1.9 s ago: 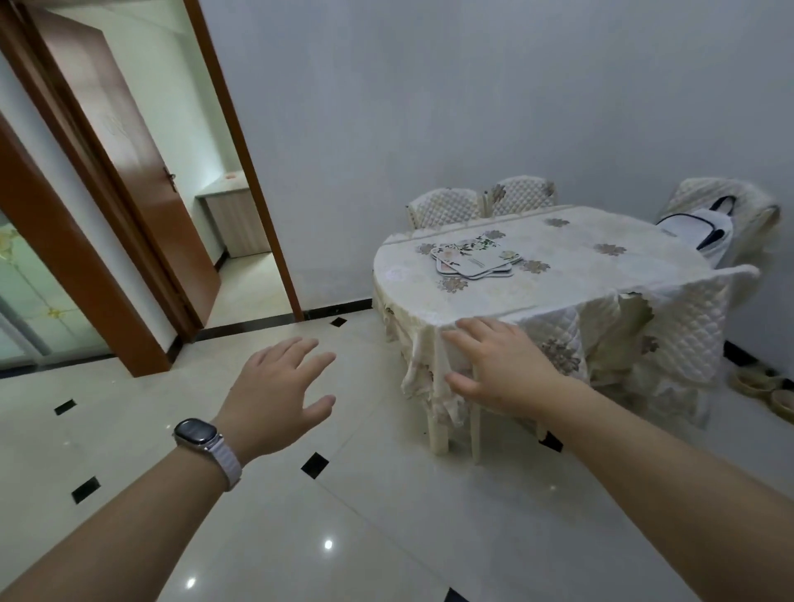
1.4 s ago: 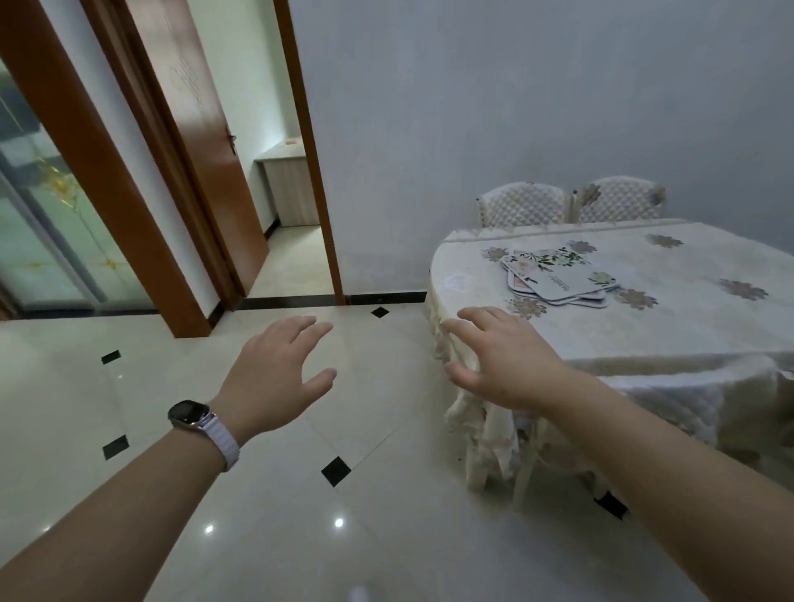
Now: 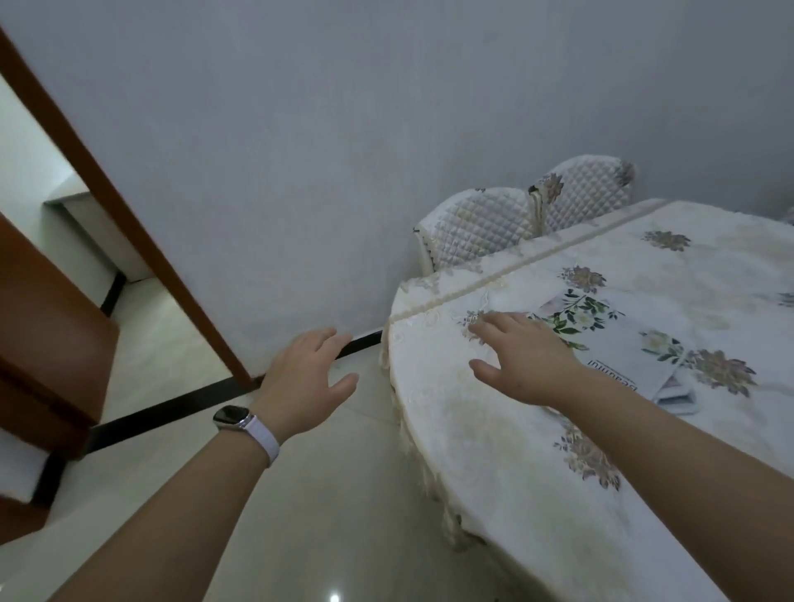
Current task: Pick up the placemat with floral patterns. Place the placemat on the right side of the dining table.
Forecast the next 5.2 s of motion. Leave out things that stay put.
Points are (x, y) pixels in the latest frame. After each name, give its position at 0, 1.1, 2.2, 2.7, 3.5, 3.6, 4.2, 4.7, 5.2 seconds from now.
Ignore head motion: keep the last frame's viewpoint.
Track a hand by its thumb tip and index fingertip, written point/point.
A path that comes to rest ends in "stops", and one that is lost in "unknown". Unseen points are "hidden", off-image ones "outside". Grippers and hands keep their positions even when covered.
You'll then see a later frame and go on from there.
white floral placemat with 'Beautiful' lettering: (608, 345) (608, 345) (584, 346) (583, 342) (588, 333) (589, 342) (628, 421) outside hidden
left hand: (355, 373)/(347, 333) (493, 309)/(507, 305) (525, 315)/(532, 310) (536, 316)/(539, 310) (530, 302)/(540, 289) (532, 307)/(543, 290) (559, 347)/(576, 327) outside unknown
right hand: (471, 359)/(471, 322) (575, 356)/(604, 356) (626, 396)/(629, 404) (634, 386)/(640, 384) (620, 381)/(632, 372) (616, 394)/(629, 385) (658, 526)/(705, 522) unknown

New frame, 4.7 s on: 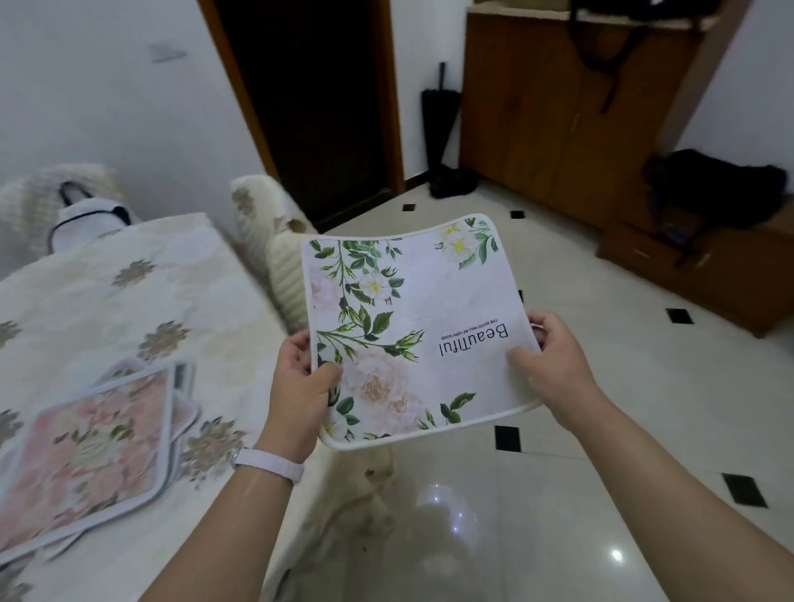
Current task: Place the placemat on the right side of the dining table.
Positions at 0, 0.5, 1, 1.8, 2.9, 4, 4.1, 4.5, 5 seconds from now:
white floral placemat with 'Beautiful' lettering: (416, 333) (562, 280) (520, 184) (412, 136) (327, 104) (228, 107) (223, 107) (194, 125) (121, 152)
left hand: (336, 369)/(324, 340) (476, 297)/(472, 272) (461, 205)/(456, 187) (374, 161)/(366, 149) (303, 128)/(296, 121) (225, 126)/(213, 123) (221, 125)/(210, 122) (196, 144)/(185, 144) (130, 174)/(118, 176)
right hand: (518, 354)/(513, 323) (656, 325)/(662, 297) (592, 208)/(593, 190) (459, 141)/(455, 127) (361, 101)/(356, 91) (248, 105)/(240, 97) (242, 106)/(234, 99) (212, 122)/(203, 118) (139, 146)/(128, 144)

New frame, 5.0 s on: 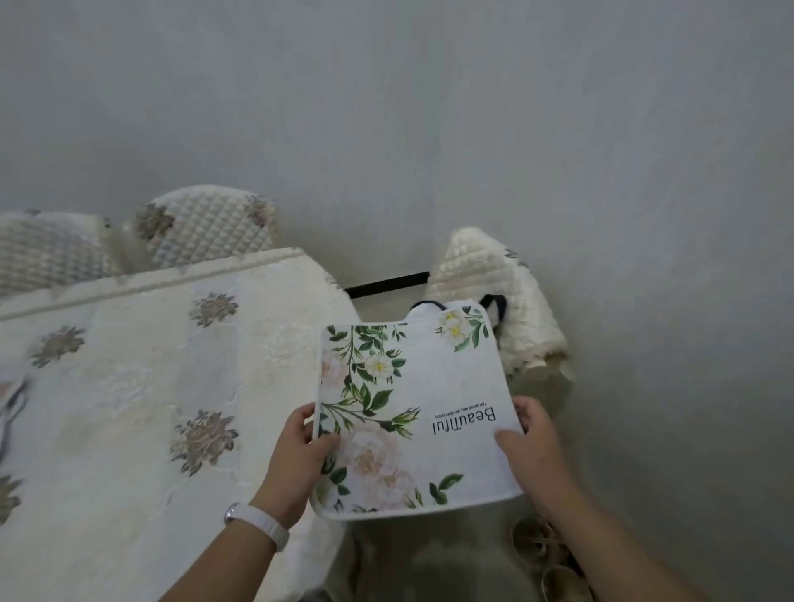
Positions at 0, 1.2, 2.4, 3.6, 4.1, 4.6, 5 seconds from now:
white floral placemat with 'Beautiful' lettering: (412, 412) (335, 348) (303, 379) (311, 375) stops
left hand: (335, 439)/(329, 414) (311, 358)/(297, 351) (297, 424)/(261, 389) (260, 419)/(242, 402) (271, 420)/(241, 407) (269, 425)/(243, 406) (269, 428)/(243, 408)
right hand: (504, 439)/(501, 412) (392, 309)/(383, 297) (369, 334)/(363, 330) (376, 381)/(375, 373) (377, 385)/(373, 370) stops

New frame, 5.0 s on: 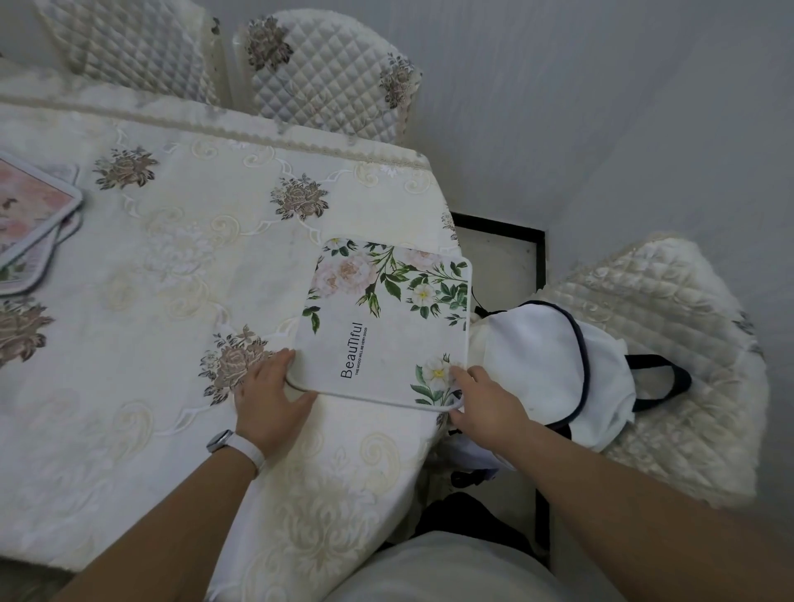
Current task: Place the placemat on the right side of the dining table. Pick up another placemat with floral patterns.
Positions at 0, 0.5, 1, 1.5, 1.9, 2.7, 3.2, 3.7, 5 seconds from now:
white floral placemat with 'Beautiful' lettering: (383, 324) (370, 310) stops
left hand: (312, 392)/(292, 352) (287, 399)/(281, 368) (230, 502)/(201, 455) outside unknown
right hand: (449, 407)/(452, 373) (456, 388)/(447, 366) (358, 392)/(337, 354) outside unknown

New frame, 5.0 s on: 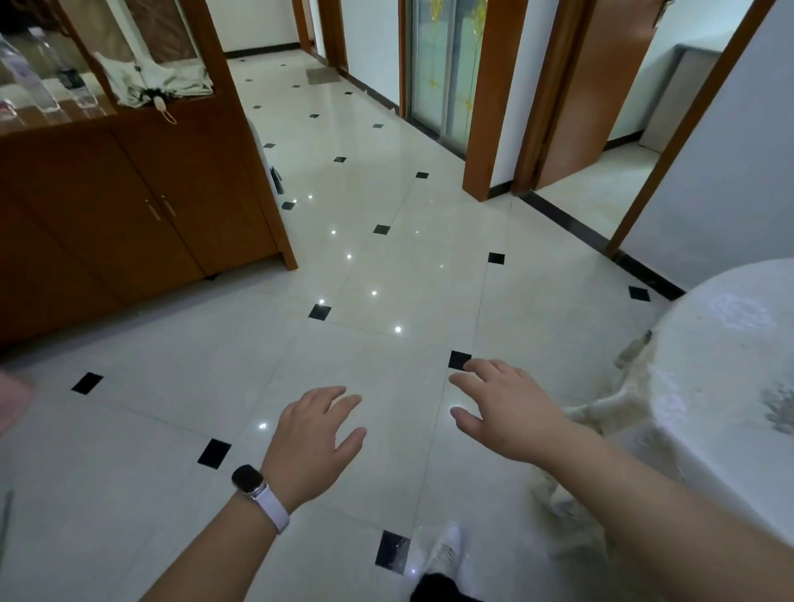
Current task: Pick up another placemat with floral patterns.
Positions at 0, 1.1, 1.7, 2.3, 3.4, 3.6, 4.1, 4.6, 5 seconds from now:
left hand: (360, 430)/(356, 405) (474, 197)/(480, 194) (587, 193)/(597, 195) (769, 209)/(783, 213) outside outside outside outside outside
right hand: (454, 407)/(451, 376) (540, 208)/(552, 204) (648, 217)/(666, 221) outside outside outside outside outside outside

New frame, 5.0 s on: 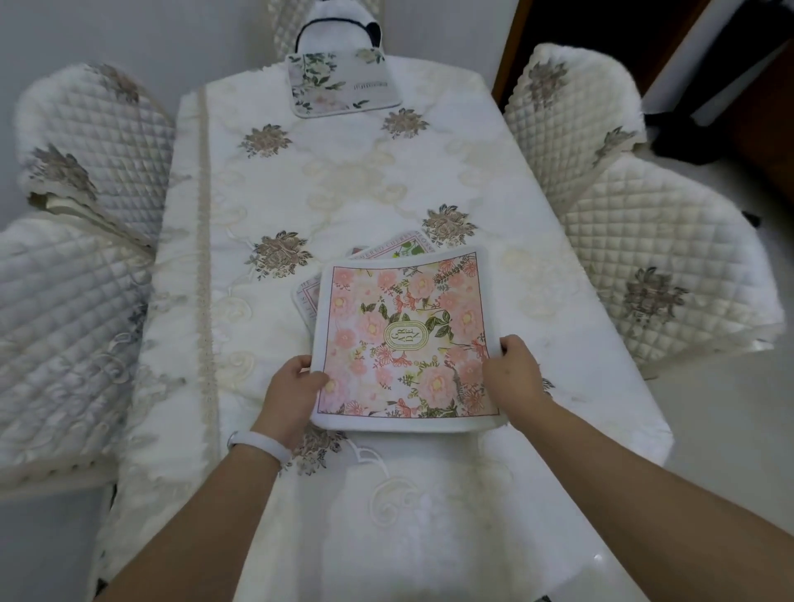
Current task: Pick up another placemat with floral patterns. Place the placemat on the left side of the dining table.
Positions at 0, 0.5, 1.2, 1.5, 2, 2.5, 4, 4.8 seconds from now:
pink floral placemat: (404, 339) (464, 336) (712, 417) outside outside outside outside (656, 18)
left hand: (324, 379)/(327, 365) (367, 381)/(371, 363) (626, 469)/(636, 465) outside outside outside outside (662, 26)/(655, 16)
right hand: (493, 360)/(488, 351) (573, 387)/(569, 380) outside outside outside outside outside outside

